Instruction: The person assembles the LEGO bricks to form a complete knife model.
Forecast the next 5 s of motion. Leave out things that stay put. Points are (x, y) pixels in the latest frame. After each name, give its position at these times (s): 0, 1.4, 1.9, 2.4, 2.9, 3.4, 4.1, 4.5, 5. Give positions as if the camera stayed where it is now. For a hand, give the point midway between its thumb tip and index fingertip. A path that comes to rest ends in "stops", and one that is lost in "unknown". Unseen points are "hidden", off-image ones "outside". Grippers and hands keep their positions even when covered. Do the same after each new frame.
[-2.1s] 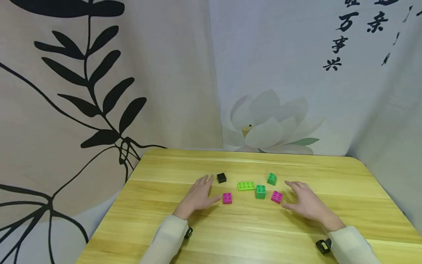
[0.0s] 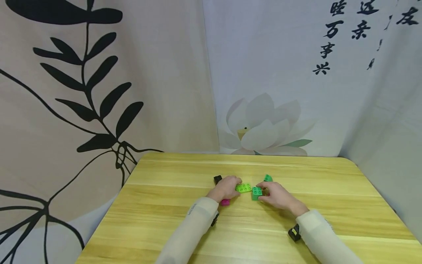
tall green square brick: (257, 194) (259, 210) (257, 213) (255, 215) (254, 215) stops
lime green long plate: (243, 188) (240, 197) (247, 204) (251, 206) (252, 207) stops
left hand: (237, 189) (233, 198) (240, 207) (245, 209) (247, 209) stops
right hand: (253, 192) (255, 210) (253, 213) (251, 213) stops

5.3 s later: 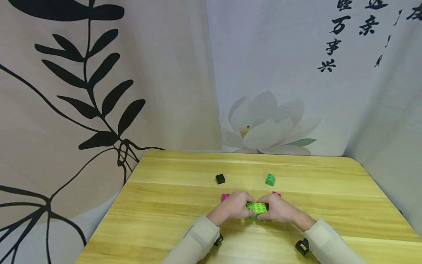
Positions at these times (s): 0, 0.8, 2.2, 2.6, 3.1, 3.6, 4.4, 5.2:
magenta square brick: (225, 197) (228, 199) (240, 200) (248, 202) (254, 204) stops
left hand: (252, 210) (232, 203) (239, 201) (247, 204) (252, 206) stops

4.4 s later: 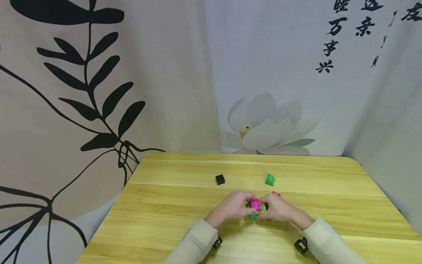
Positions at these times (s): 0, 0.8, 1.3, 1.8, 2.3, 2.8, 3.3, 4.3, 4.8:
lime green long plate: (262, 208) (264, 208) (263, 208) (250, 209) stops
black square brick: (220, 180) (220, 180) (220, 180) (220, 180) (220, 180) (220, 180) (220, 180) (221, 181) (229, 183)
left hand: (253, 208) (253, 208) (253, 208) (238, 200) (219, 186) (212, 182) (215, 181) (219, 179) (226, 181)

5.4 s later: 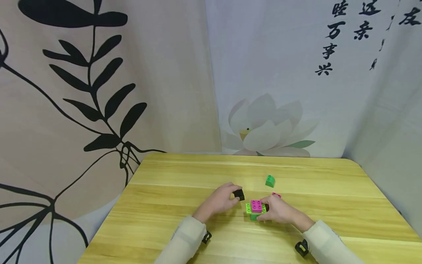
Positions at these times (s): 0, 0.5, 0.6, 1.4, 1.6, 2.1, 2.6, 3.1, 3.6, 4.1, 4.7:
lime green long plate: (250, 210) (250, 210) (250, 210) (263, 209) (264, 210) (264, 209) (264, 209) (264, 210) (263, 209) (262, 209) (259, 208)
black square brick: (239, 194) (247, 197) (247, 197) (257, 202) (257, 201) (257, 202) (257, 203) (257, 202) (257, 202) (255, 202) (252, 200)
left hand: (237, 193) (245, 195) (246, 195) (256, 200) (256, 201) (256, 203) (256, 204) (256, 204) (255, 204) (255, 203) (251, 201)
right hand: (253, 216) (253, 216) (253, 216) (253, 215) (253, 215) (253, 215) (254, 215) (254, 215) (252, 215) (252, 213) (263, 203)

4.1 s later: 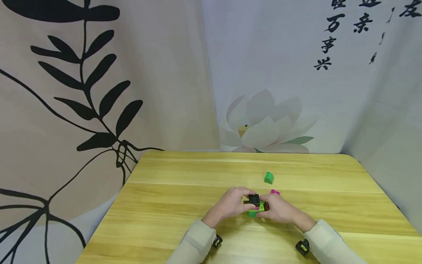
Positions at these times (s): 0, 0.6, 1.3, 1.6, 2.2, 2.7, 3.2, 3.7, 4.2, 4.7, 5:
magenta square brick: (275, 192) (275, 192) (275, 192) (273, 196) (269, 194) (265, 190) (255, 193) (252, 194) stops
right hand: (250, 211) (262, 200) (271, 195) (267, 196) (263, 192) (259, 190) (250, 192) (246, 194) stops

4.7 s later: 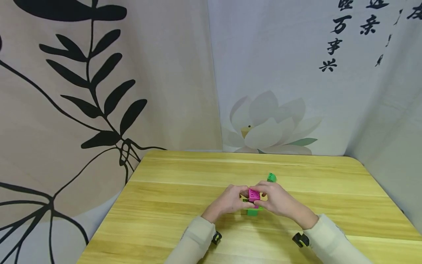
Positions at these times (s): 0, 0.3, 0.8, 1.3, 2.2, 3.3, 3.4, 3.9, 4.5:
right hand: (247, 196) (248, 196) (248, 196) (248, 197) (254, 195) (268, 177) (267, 177) (266, 178) (265, 180)

